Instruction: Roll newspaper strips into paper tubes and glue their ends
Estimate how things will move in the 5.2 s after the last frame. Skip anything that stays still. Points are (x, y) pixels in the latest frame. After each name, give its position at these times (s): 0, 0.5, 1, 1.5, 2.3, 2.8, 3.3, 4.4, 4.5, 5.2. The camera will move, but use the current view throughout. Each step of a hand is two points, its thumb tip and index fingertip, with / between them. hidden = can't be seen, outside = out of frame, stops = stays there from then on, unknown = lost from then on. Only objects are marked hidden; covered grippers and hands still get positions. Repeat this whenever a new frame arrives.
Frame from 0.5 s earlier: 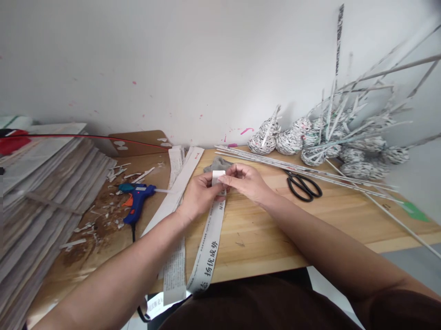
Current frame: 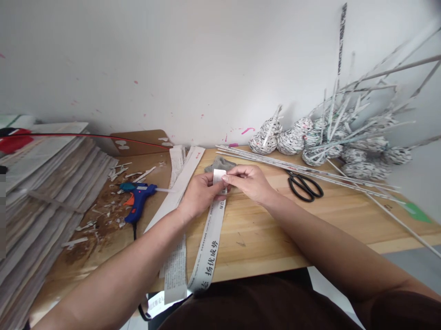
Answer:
grey cloth: (218, 164) (218, 164) (218, 164) (218, 164) (218, 164) (219, 170) (216, 174) (221, 161) stops
right hand: (222, 178)/(224, 180) (221, 178)/(230, 181) (221, 179)/(226, 181) (225, 171)/(231, 177) (226, 175)/(223, 178) (235, 173)/(238, 179) (228, 187)/(233, 191) (225, 173)/(230, 179) stops

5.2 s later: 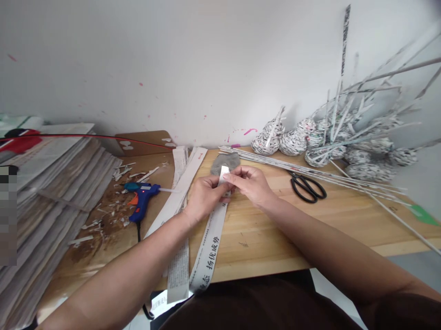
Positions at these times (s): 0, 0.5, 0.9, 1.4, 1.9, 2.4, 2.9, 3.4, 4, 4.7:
grey cloth: (225, 161) (225, 161) (225, 161) (225, 161) (225, 161) (225, 161) (230, 163) (233, 166) (236, 169) (232, 165)
left hand: (235, 182)/(234, 189) (237, 184)/(236, 189) (238, 184)/(239, 190) (238, 184)/(238, 187) (237, 183)/(234, 188) (237, 184)/(233, 186) (232, 177)/(231, 179) (232, 177)/(234, 176) (231, 176)/(232, 177) (231, 179)/(228, 185)

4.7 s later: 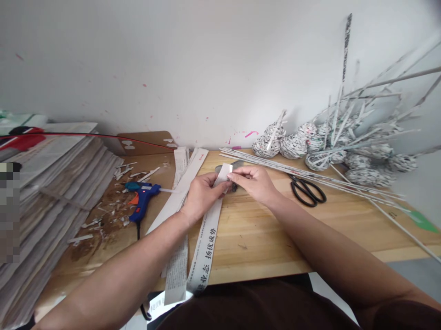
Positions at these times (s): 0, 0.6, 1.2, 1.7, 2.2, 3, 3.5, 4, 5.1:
left hand: (231, 181)/(229, 187) (231, 182)/(232, 190) (235, 189)/(232, 190) (232, 184)/(233, 187) (236, 185)/(235, 188) (234, 185)/(233, 191) (236, 199)/(233, 195) (237, 188)/(234, 191) (238, 188)/(234, 190)

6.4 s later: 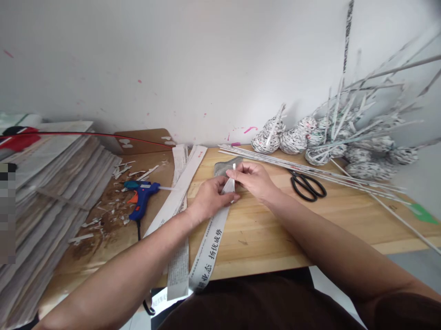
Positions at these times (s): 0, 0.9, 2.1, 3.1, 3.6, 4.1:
left hand: (240, 197)/(237, 189) (241, 189)/(238, 191) (242, 203)/(236, 201) (240, 189)/(241, 192) (240, 187)/(238, 193) (243, 190)/(242, 196)

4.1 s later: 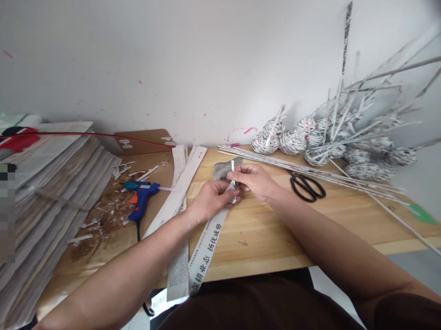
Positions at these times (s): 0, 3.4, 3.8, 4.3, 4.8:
newspaper strip with bold headline: (212, 229) (219, 167) (204, 221) (211, 220) (212, 221)
left hand: (243, 191)/(242, 196) (224, 173)/(228, 178) (222, 167)/(225, 170) (231, 176)/(235, 179) (235, 180)/(238, 184)

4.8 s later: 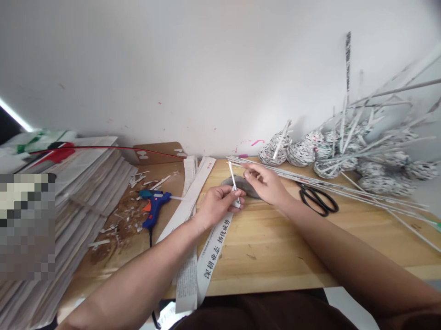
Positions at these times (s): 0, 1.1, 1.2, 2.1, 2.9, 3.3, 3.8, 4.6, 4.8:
left hand: (244, 192)/(246, 196) (251, 205)/(251, 214) (251, 205)/(251, 212) stops
right hand: (243, 176)/(240, 170) (241, 179)/(246, 184) (240, 180)/(241, 186) (241, 181)/(243, 187) (240, 183)/(244, 188) (240, 186)/(239, 191) (239, 182)/(241, 187) (238, 186)/(240, 190) (240, 183)/(244, 187)

